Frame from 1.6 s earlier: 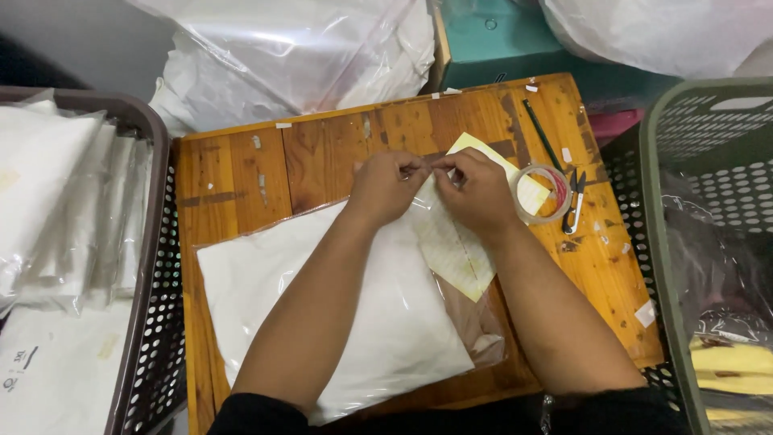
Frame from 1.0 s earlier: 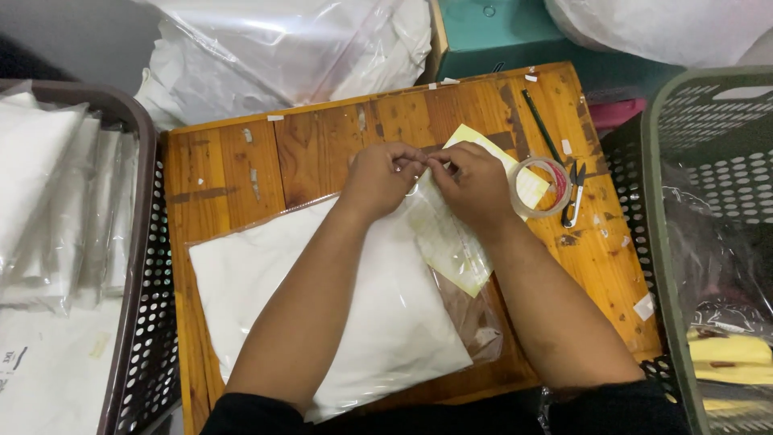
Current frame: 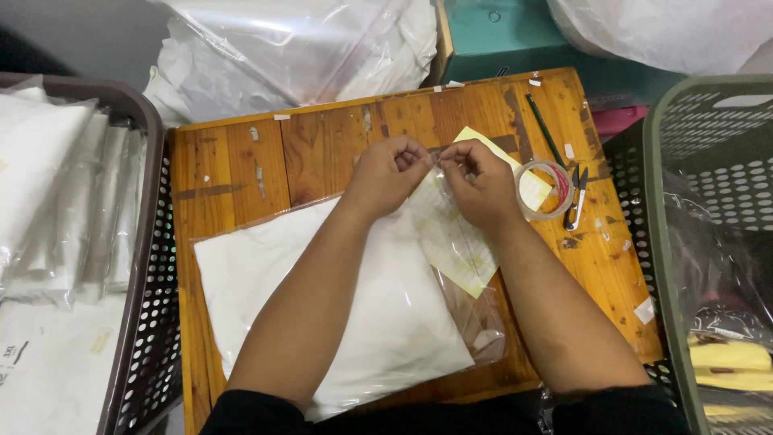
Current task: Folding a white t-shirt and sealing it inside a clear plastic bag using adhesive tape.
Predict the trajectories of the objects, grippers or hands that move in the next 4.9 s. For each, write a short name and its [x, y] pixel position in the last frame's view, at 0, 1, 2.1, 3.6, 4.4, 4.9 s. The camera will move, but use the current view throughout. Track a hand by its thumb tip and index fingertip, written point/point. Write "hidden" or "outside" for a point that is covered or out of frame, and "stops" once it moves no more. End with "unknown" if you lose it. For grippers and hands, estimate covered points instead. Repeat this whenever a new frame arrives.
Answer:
left hand: [424, 166]/[428, 162] [430, 167]/[433, 164] [435, 168]/[433, 167] [423, 177]/[436, 164] [432, 180]/[441, 169] [428, 166]/[431, 161]
right hand: [444, 160]/[443, 155] [443, 167]/[448, 140] [428, 173]/[438, 165] [438, 164]/[444, 168] [436, 172]/[440, 172] [466, 162]/[469, 166]

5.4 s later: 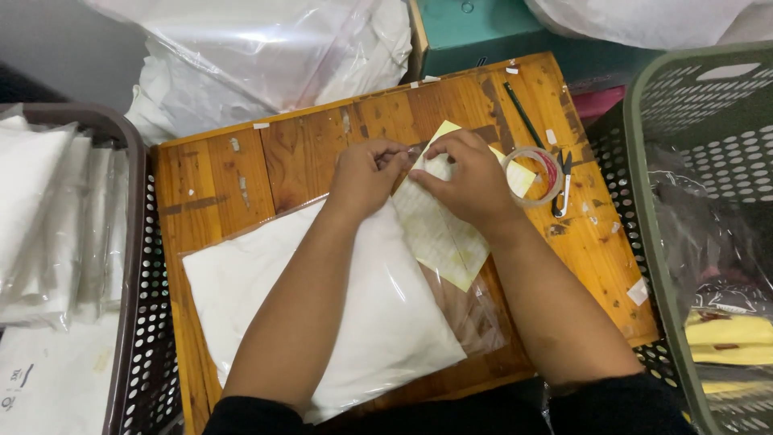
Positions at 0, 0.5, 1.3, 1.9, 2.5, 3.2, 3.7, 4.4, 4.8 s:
left hand: [404, 156]/[409, 151] [403, 155]/[410, 151] [405, 154]/[410, 149] [404, 155]/[411, 153] [407, 153]/[414, 155] [411, 152]/[417, 149] [405, 145]/[409, 151] [327, 198]/[309, 200] [265, 233]/[269, 227]
right hand: [418, 172]/[429, 158] [437, 167]/[446, 131] [436, 157]/[440, 158] [494, 126]/[498, 132] [733, 86]/[727, 93] [598, 123]/[639, 101] [473, 266]/[490, 215] [498, 340]/[500, 319] [492, 336]/[491, 333]

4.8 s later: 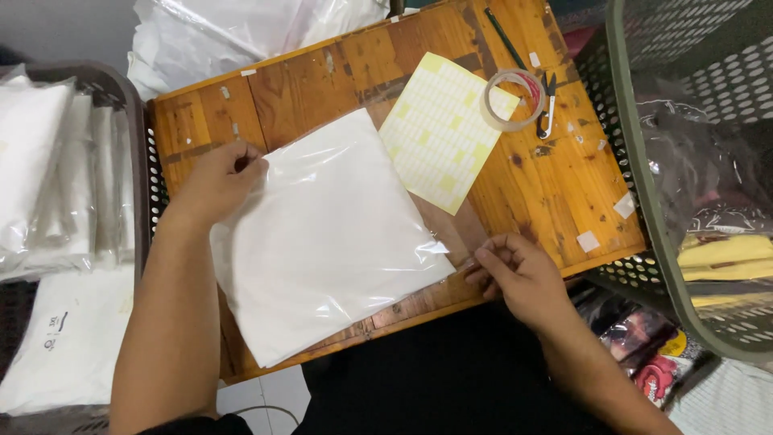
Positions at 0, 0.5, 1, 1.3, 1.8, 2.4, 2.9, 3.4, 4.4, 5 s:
folded white t-shirt in clear plastic bag: [330, 237] [325, 243] [370, 254] [371, 255] [377, 252] stops
left hand: [259, 170]/[262, 167] [234, 201]/[234, 204] [306, 285]/[284, 296] [329, 206]/[318, 171] [338, 155]/[319, 136] [381, 151]/[355, 135] [389, 134]/[379, 131] [397, 134]/[395, 128] [418, 133]/[395, 136] [405, 103]/[386, 117]
right hand: [478, 251]/[478, 251] [454, 161]/[458, 167] [394, 86]/[401, 92] [396, 122]/[392, 87] [417, 108]/[421, 78] [414, 97]/[411, 61] [414, 97]/[411, 58] [415, 98]/[405, 64] [415, 98]/[405, 62] [423, 91]/[409, 63]

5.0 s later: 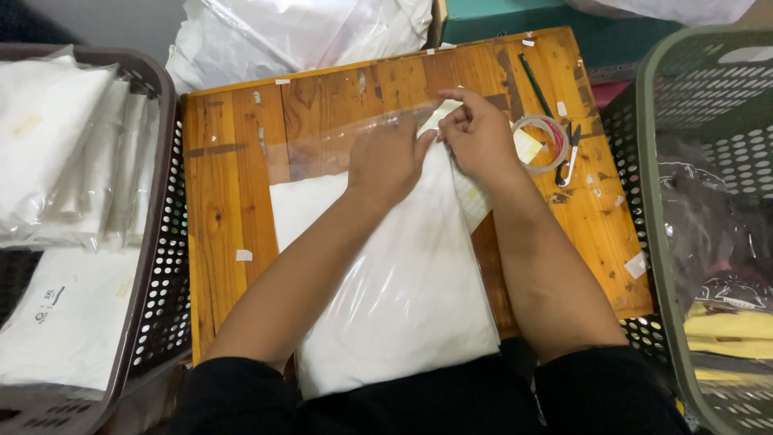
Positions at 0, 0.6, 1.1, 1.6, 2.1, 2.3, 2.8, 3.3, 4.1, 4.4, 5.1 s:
folded white t-shirt in clear plastic bag: [386, 273] [381, 270] [379, 264] stops
left hand: [432, 132]/[410, 142] [260, 180]/[259, 183] [260, 171]/[262, 170] [268, 168]/[270, 161] [272, 172]/[271, 162] [270, 171]/[272, 161] [277, 176]/[275, 165] [265, 182]/[270, 171] [276, 180]/[277, 176] [276, 187]/[276, 174] [269, 201]/[269, 176]
right hand: [450, 122]/[441, 94] [442, 137]/[440, 99] [452, 137]/[458, 101] [451, 150]/[451, 137] [446, 146]/[446, 139] [453, 144]/[450, 132] [449, 150]/[453, 135] [448, 149]/[449, 138] [452, 148]/[452, 143] [451, 153]/[451, 141] [458, 165]/[449, 135]

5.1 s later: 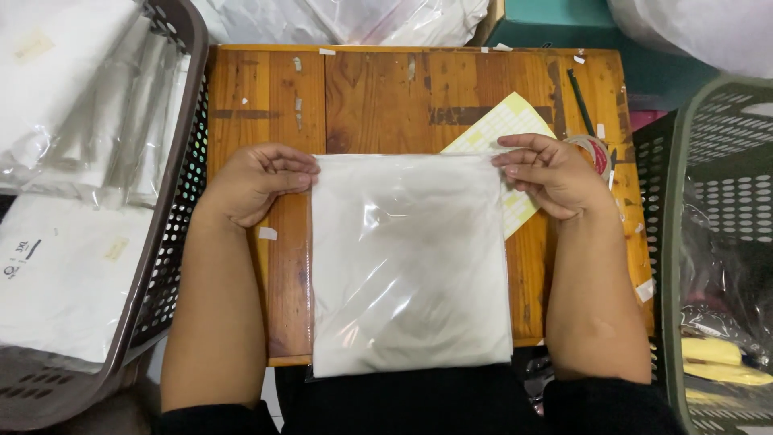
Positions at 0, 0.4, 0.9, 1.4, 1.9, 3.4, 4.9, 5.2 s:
folded white t-shirt in clear plastic bag: [409, 262] [410, 261] [409, 260] [408, 260] [408, 260] [413, 224] [391, 218] [389, 220]
left hand: [309, 183]/[311, 156] [310, 181]/[311, 159] [309, 188]/[310, 160] [306, 190]/[307, 158] [304, 189]/[306, 156] [59, 255]/[163, 230] [412, 262]/[390, 209] [401, 251]/[390, 204]
right hand: [508, 175]/[502, 143] [509, 179]/[506, 155] [500, 179]/[503, 153] [498, 186]/[498, 140] [498, 185]/[499, 152] [689, 286]/[664, 275] [401, 266]/[403, 220] [408, 263]/[405, 217]

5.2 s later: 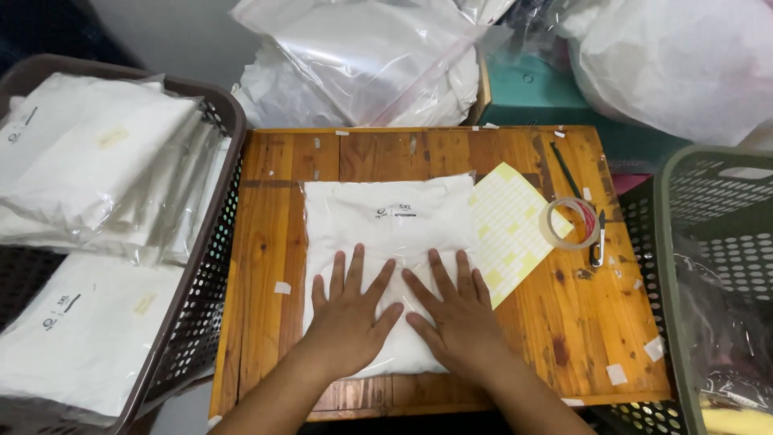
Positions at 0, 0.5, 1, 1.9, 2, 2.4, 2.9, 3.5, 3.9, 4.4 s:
roll of clear adhesive tape: [569, 224] [569, 224] [569, 224] [569, 224] [569, 224] [569, 224] [572, 225] [449, 246] [432, 252] [436, 250]
left hand: [400, 302]/[391, 260] [406, 219]/[392, 189] [408, 218]/[394, 191] [377, 219]/[371, 191] [406, 270]/[387, 222] [411, 299]/[399, 260] outside [439, 287]/[427, 245] [417, 271]/[407, 263] [409, 273]/[400, 281]
right hand: [409, 315]/[405, 272] [410, 234]/[411, 201] [412, 232]/[411, 206] [458, 241]/[466, 204] [443, 283]/[454, 239] [444, 300]/[458, 260] [549, 260]/[568, 241] [470, 274]/[469, 266] [447, 283]/[453, 270] [446, 277]/[455, 267]

